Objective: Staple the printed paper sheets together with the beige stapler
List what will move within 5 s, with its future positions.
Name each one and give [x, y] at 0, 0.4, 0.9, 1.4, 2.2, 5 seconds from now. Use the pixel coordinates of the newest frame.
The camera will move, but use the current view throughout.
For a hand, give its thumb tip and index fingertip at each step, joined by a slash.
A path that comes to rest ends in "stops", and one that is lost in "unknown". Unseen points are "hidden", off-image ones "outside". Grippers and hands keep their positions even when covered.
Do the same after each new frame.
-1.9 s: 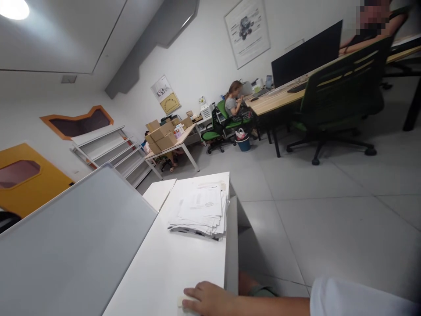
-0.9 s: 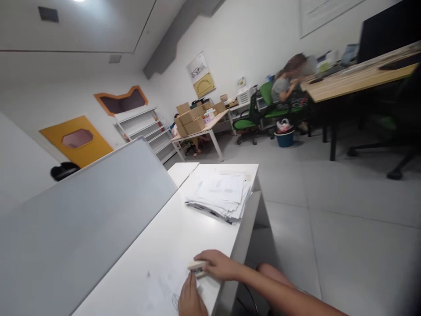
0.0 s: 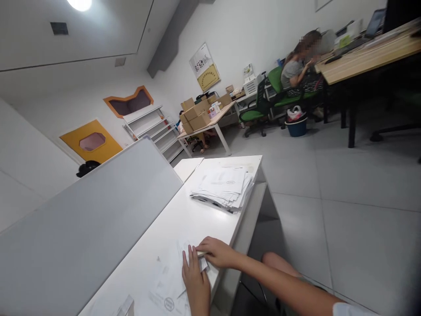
printed paper sheets: [179, 279] [180, 264] [181, 262] [164, 257] [215, 201] [227, 184]
left hand: [195, 271]/[194, 248] [195, 264]/[193, 247] [195, 264]/[189, 249] [186, 266]/[179, 249] [207, 261]/[192, 253] outside
right hand: [207, 257]/[193, 253] [206, 256]/[193, 253] [206, 259]/[192, 249] [201, 254]/[192, 244] [219, 188]/[217, 189] outside/[208, 308]

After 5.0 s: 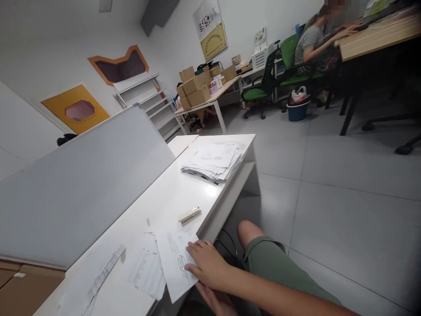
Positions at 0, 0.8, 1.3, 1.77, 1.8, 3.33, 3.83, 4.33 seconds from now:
printed paper sheets: [178, 261] [182, 269] [192, 254] [195, 255] [195, 256] [207, 190] [206, 152] [212, 154]
left hand: [198, 279]/[193, 265] [183, 271]/[178, 260] [200, 258]/[193, 248] [216, 276]/[210, 263] [216, 277]/[210, 265] unknown
right hand: [186, 271]/[185, 254] [198, 221]/[183, 217] [198, 220]/[184, 216] [196, 219]/[185, 217] [194, 219]/[185, 217] [213, 178]/[208, 175] [209, 145]/[208, 137] [213, 179]/[206, 180]

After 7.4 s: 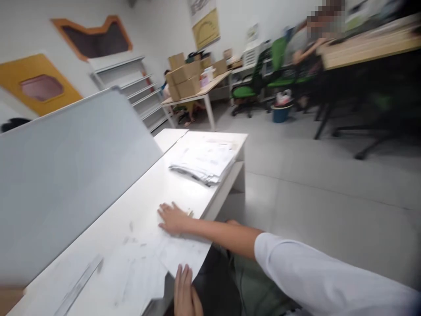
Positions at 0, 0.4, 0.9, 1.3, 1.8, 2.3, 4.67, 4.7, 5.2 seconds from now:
beige stapler: [183, 219] [176, 226] [181, 224] [184, 223] [183, 230] [175, 238] [167, 230] stops
printed paper sheets: [182, 255] [161, 293] [182, 205] [212, 162] [207, 163] stops
printed paper sheets: hidden hidden [134, 280] [137, 289] [140, 292] [167, 268] [150, 304] [155, 301] [196, 204]
printed paper sheets: hidden hidden hidden hidden hidden hidden [135, 256] [135, 256] [143, 273]
left hand: [188, 289]/[193, 274] outside [171, 295]/[161, 279] outside/[146, 305] outside/[148, 299] [171, 315]/[175, 276] unknown
right hand: [156, 227]/[156, 212] [157, 219]/[158, 223] [187, 195]/[183, 191] [199, 149]/[200, 144] [180, 238]/[172, 234] [172, 241]/[165, 240] [153, 272]/[154, 274] [156, 270]/[156, 271] [191, 186]/[183, 179]

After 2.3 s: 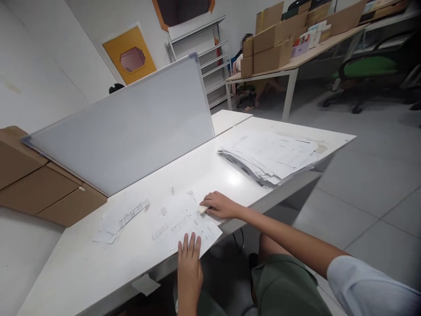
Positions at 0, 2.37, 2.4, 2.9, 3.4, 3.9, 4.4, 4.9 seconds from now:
beige stapler: [208, 209] [205, 200] [205, 200] [205, 200] [205, 200] [201, 203] [199, 199] [198, 199]
printed paper sheets: [195, 227] [181, 243] [184, 243] [241, 190] [264, 157] [270, 153] stops
printed paper sheets: hidden [178, 206] [178, 206] [182, 221] [171, 239] [180, 230] [192, 229] [193, 228]
right hand: [206, 210]/[199, 206] [187, 224]/[186, 225] [190, 224]/[188, 225] [242, 171]/[233, 160] [253, 139]/[250, 138] [195, 201]/[194, 200] [191, 197]/[194, 198] [192, 194]/[194, 198]

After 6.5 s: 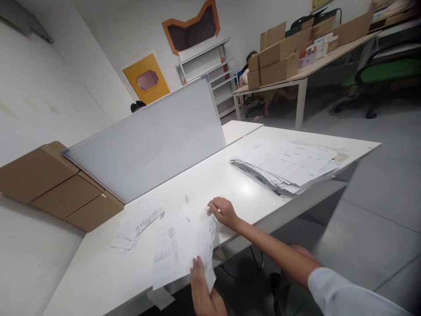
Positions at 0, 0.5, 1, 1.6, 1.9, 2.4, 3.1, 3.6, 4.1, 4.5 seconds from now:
printed paper sheets: [200, 248] [238, 223] [282, 165] [286, 159] [286, 159] [286, 159] [286, 159] [286, 159] hidden hidden
printed paper sheets: [167, 251] [167, 251] [167, 256] [187, 239] [204, 234] [205, 233] [180, 238] [208, 214] [276, 166] [280, 163]
left hand: [203, 285]/[200, 262] [210, 279]/[213, 260] [173, 285]/[176, 263] [193, 264]/[197, 240] [208, 262]/[214, 236] [217, 254]/[216, 230] [184, 276]/[179, 253] [201, 251]/[205, 234] [191, 268]/[187, 252] [188, 268]/[186, 253]
right hand: [208, 204]/[208, 211] [232, 201]/[227, 176] [272, 145]/[279, 145] [210, 209]/[204, 203] [205, 210]/[202, 208] [204, 211]/[198, 208] [206, 212]/[198, 203] [208, 204]/[207, 203] [272, 158]/[273, 149] [267, 154]/[279, 149]

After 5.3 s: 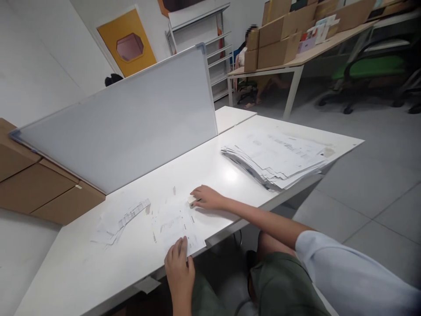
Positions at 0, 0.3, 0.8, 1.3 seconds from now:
beige stapler: [197, 201] [198, 201] [197, 199] [202, 194]
printed paper sheets: [180, 230] [178, 227] [186, 227] [192, 226]
left hand: [184, 255]/[186, 239] [185, 256]/[187, 238] [193, 253]/[195, 235] [197, 256]/[199, 237]
right hand: [194, 203]/[190, 195] [193, 201]/[191, 197] [195, 199]/[189, 196] [200, 193]/[195, 194]

